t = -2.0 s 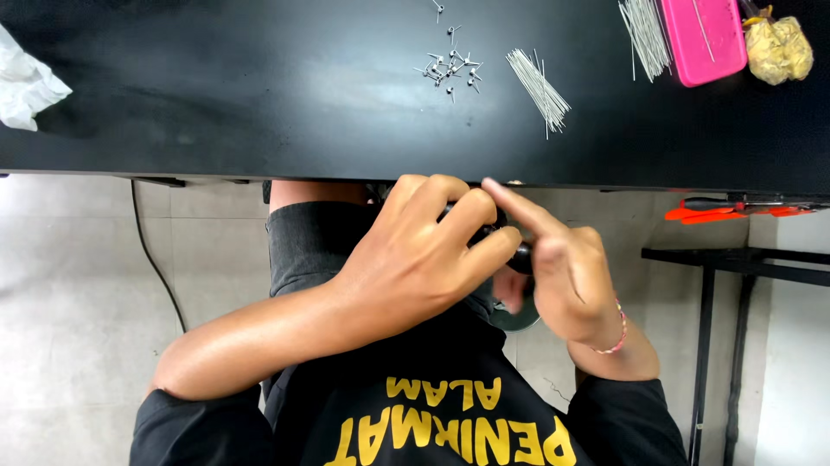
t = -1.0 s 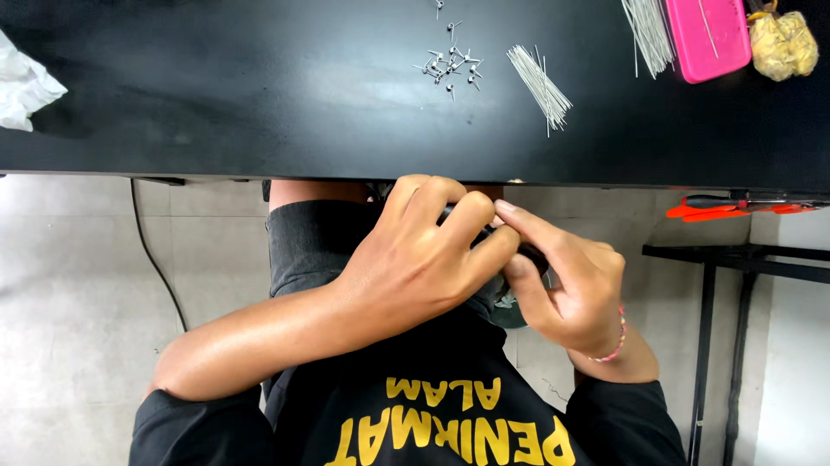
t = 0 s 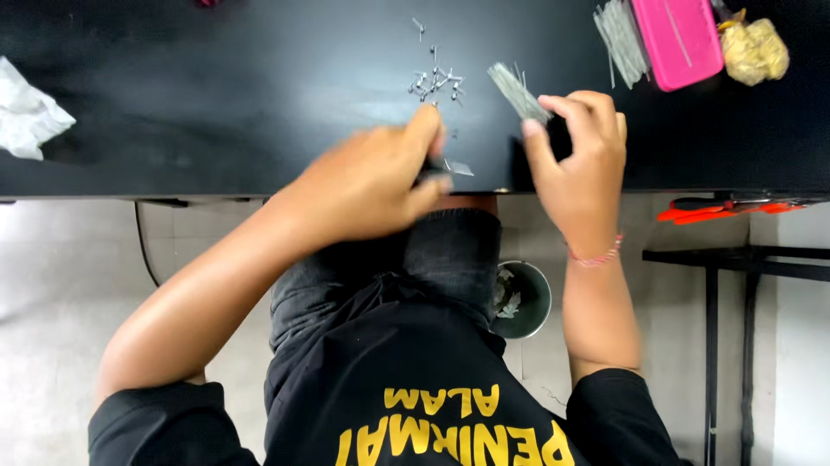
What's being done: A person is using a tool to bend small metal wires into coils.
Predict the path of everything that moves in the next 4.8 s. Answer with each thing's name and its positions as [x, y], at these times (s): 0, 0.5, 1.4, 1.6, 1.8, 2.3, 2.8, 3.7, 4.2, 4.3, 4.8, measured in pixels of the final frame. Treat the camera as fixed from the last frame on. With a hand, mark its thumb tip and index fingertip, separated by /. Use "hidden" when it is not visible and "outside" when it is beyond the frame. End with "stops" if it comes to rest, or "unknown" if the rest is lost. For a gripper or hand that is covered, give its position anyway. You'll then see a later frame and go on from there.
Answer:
black coiling jig with metal rod: [438, 166] [421, 106] [480, 275] [484, 281] [491, 277] [480, 234] [480, 245] [452, 229] stops
black cylindrical winding cap: [558, 136] hidden hidden hidden hidden hidden [539, 249] [529, 260] [509, 250] [516, 249] [528, 269]
thin metal wire: hidden hidden [517, 277] [519, 288] [509, 281] [533, 194] [517, 204] [496, 298] [519, 228] [494, 241] hidden
left hand: [443, 187]/[429, 159] [438, 125]/[409, 107] [460, 248]/[464, 254] [465, 252]/[471, 260] [475, 267]/[479, 263] [472, 243]/[501, 219] [490, 259]/[502, 231] [484, 229]/[500, 234] [486, 239]/[495, 233] [478, 232]/[489, 231] [477, 228]/[486, 241]
right hand: [533, 123]/[540, 101] [545, 100]/[543, 106] [552, 276]/[545, 274] [545, 294]/[539, 293] [543, 297]/[538, 292] [574, 198]/[563, 219] [545, 251]/[546, 243] [575, 263]/[481, 231] [504, 262]/[514, 262] [506, 260]/[531, 240] [525, 289]/[503, 229]

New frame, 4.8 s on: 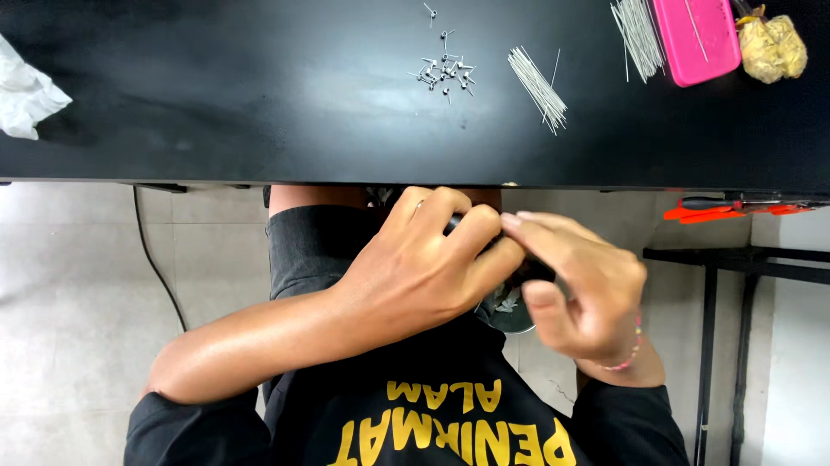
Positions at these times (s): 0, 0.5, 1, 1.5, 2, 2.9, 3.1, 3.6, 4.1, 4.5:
black coiling jig with metal rod: [456, 225] [469, 228] [467, 236] [471, 243] [450, 222] [465, 229] [445, 215] [461, 227] [452, 194] [447, 174]
black cylindrical winding cap: [537, 268] [522, 256] [526, 276] [530, 271] [525, 264] [525, 250] [522, 247] [534, 262] [537, 259] [579, 134]
left hand: [486, 224]/[495, 238] [479, 226]/[495, 225] [492, 233]/[503, 248] [490, 225]/[500, 240] [483, 229]/[470, 261] [471, 218]/[485, 229] [481, 223]/[473, 245] [485, 218]/[487, 236] [523, 270]/[517, 234] [462, 198]/[440, 171]
right hand: [534, 289]/[512, 225] [506, 264]/[521, 228] [549, 248]/[517, 217] [556, 283]/[506, 211] [559, 238]/[549, 196] [512, 264]/[528, 227] [520, 254]/[565, 201] [513, 255]/[513, 212] [551, 238]/[523, 183] [562, 117]/[554, 108]

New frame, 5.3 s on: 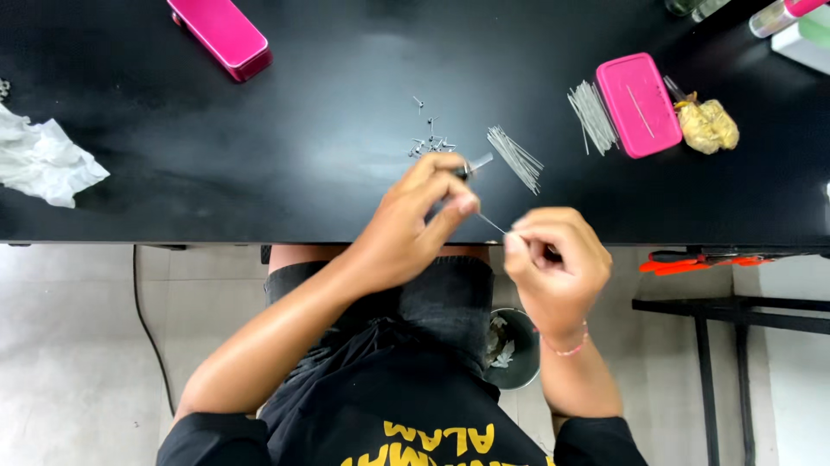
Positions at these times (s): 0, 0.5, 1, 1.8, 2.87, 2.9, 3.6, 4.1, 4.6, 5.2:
black coiling jig with metal rod: [462, 171] [472, 303] [479, 316] [472, 282] [451, 278] [449, 278] [444, 277] [440, 276] [452, 283] [447, 284]
black cylindrical winding cap: [551, 254] hidden hidden [541, 283] [510, 301] [512, 302] [500, 292] [508, 310] [500, 306] [503, 318]
thin metal wire: [492, 223] [507, 307] [507, 326] [507, 242] [482, 344] [484, 344] [478, 286] hidden hidden hidden
left hand: [470, 201]/[468, 209] [457, 286]/[464, 289] [462, 305]/[461, 302] [481, 295]/[492, 269] [485, 276]/[488, 273] [484, 275]/[487, 277] [461, 275]/[460, 292] [470, 278]/[468, 290] [464, 283]/[475, 279] [503, 301]/[472, 293]
right hand: [506, 226]/[516, 239] [546, 309]/[539, 302] [533, 340]/[529, 328] [548, 290]/[549, 268] [522, 272]/[499, 297] [536, 288]/[492, 289] [494, 297]/[521, 266] [492, 318]/[486, 276] [495, 318]/[497, 276] [534, 295]/[499, 272]

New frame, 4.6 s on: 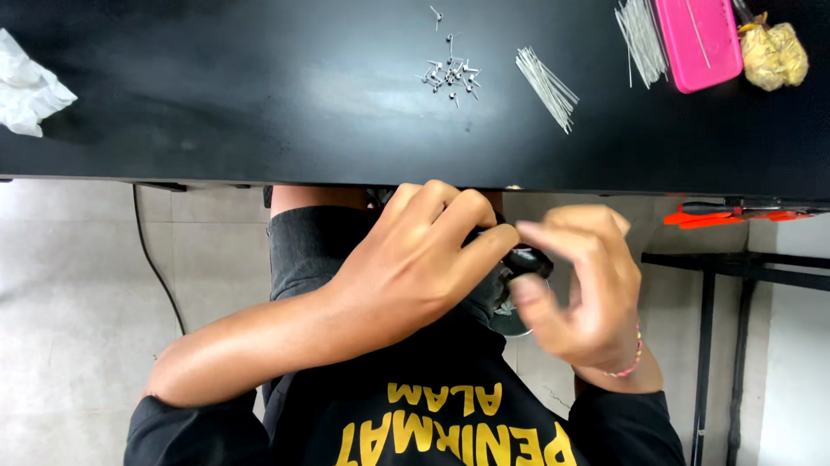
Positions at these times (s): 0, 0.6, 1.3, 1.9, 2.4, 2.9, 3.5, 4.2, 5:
black coiling jig with metal rod: [475, 234] [470, 236] [467, 234] [464, 232] [463, 233] [463, 233] [499, 248] [428, 87] [478, 204]
black cylindrical winding cap: [528, 261] [529, 275] [514, 251] [537, 271] [516, 248] [533, 271] [546, 258] [574, 125] hidden
thin metal wire: hidden hidden hidden hidden hidden hidden [515, 254] [498, 68] [498, 68]
left hand: [489, 234]/[503, 231] [536, 257]/[500, 247] [482, 226]/[502, 219] [488, 227]/[495, 241] [485, 221]/[497, 218] [483, 223]/[491, 241] [485, 256]/[511, 213] [460, 119]/[410, 72] [467, 213]/[461, 197]
right hand: [521, 275]/[526, 227] [567, 251]/[529, 223] [516, 263]/[530, 254] [519, 266]/[517, 218] [510, 258]/[524, 262] [526, 284]/[522, 218] [527, 268]/[566, 202] [565, 101]/[563, 112] [572, 230]/[570, 234]

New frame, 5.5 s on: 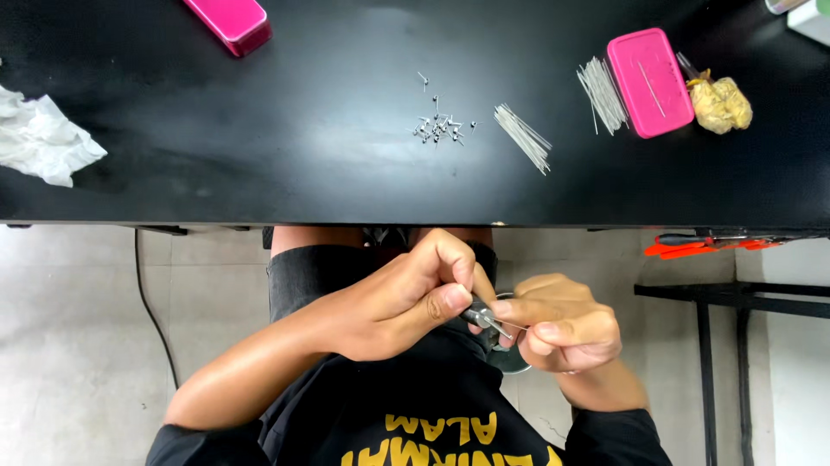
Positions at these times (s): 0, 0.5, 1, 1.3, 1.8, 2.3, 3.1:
black coiling jig with metal rod: [477, 313] [489, 312] [478, 270] [476, 270] [480, 266] [467, 257] [459, 263]
black cylindrical winding cap: hidden hidden [544, 273] [535, 277] [513, 280] [511, 270] [508, 297]
thin metal wire: [511, 325] [509, 317] [513, 233] [509, 235] [491, 316] [491, 304] hidden
left hand: [470, 294]/[472, 296] [477, 311]/[512, 317] [487, 284]/[500, 259] [485, 283]/[497, 260] [481, 274]/[489, 265] [467, 245]/[490, 247] [499, 267]/[483, 267]
right hand: [535, 341]/[522, 340] [544, 327]/[543, 320] [544, 279]/[552, 255] [538, 278]/[532, 274] [519, 244]/[516, 298] [504, 273]/[514, 279] [522, 258]/[494, 236]

